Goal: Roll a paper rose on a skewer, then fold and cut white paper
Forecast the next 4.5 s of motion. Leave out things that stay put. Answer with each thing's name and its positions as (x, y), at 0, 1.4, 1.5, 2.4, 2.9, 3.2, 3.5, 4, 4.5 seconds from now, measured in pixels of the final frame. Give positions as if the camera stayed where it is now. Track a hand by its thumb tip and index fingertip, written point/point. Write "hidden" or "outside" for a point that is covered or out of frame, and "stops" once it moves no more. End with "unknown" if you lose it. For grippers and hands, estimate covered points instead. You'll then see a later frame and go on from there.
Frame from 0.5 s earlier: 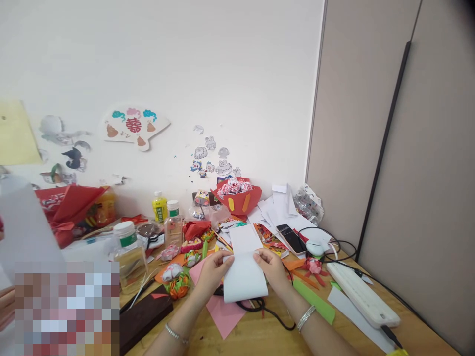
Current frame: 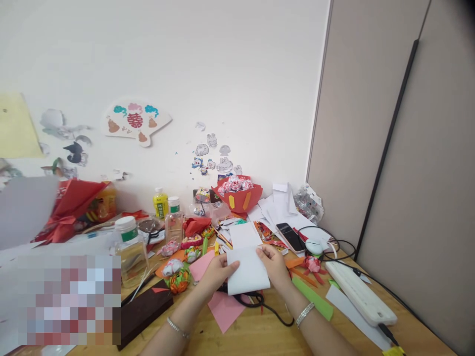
white paper sheet: (246, 260) (240, 244) (239, 242) (244, 244) (243, 245) (243, 245) (243, 245) (243, 245) (246, 244)
right hand: (257, 249)/(258, 257) (271, 240)/(258, 250) (254, 252)/(250, 265) (247, 258)/(248, 280) (254, 252)/(257, 272) (257, 250)/(258, 268) (260, 248)/(259, 266) (262, 245)/(262, 260) (255, 252)/(256, 264)

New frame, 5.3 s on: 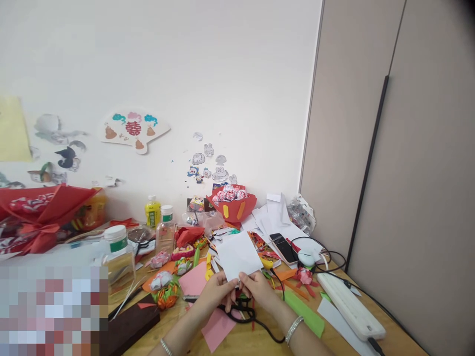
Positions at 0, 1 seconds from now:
left hand: (242, 278)/(237, 288) (240, 276)/(230, 294)
right hand: (239, 271)/(242, 290) (248, 262)/(247, 278)

